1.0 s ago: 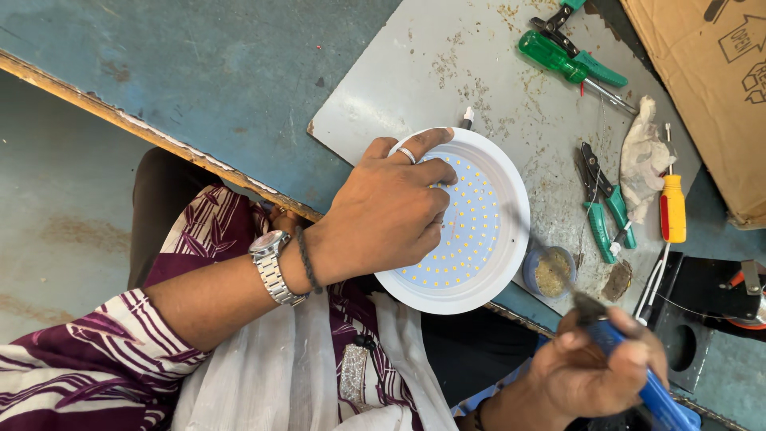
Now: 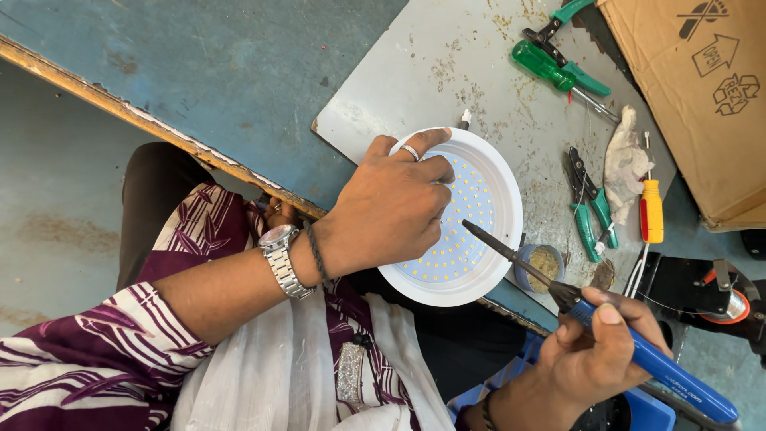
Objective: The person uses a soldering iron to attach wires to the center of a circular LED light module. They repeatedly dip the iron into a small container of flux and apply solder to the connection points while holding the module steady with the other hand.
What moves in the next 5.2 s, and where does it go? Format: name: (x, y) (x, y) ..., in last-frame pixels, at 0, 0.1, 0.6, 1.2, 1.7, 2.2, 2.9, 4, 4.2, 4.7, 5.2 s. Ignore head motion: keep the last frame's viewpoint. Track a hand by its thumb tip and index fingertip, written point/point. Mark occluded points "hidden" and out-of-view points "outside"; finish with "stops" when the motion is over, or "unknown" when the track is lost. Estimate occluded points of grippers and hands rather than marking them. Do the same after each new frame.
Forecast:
blue-handled soldering iron: (586, 314) (588, 314) (568, 266) (538, 257) (599, 298) (595, 318) (557, 298) (552, 300) (565, 309) (581, 313) (640, 369)
round white LED light module: (449, 218) (449, 218) (440, 224) (419, 201) (426, 226) (429, 221) (434, 215) (436, 215) (436, 214) stops
left hand: (428, 214)/(425, 208) (427, 214)/(426, 209) (421, 218)/(413, 214) (396, 144)/(422, 129) (409, 194)/(427, 195) (409, 210)/(413, 212) (419, 204)/(425, 206) (423, 204)/(430, 203) (417, 204)/(424, 208) (417, 203)/(424, 209) (411, 210)/(415, 210)
right hand: (614, 316)/(602, 313) (619, 320)/(605, 311) (580, 304)/(584, 260) (563, 301)/(566, 247) (615, 347)/(622, 287) (631, 345)/(607, 312) (585, 296)/(569, 288) (575, 301)/(566, 296) (591, 310)/(579, 306) (613, 321)/(601, 313) (687, 391)/(659, 362)

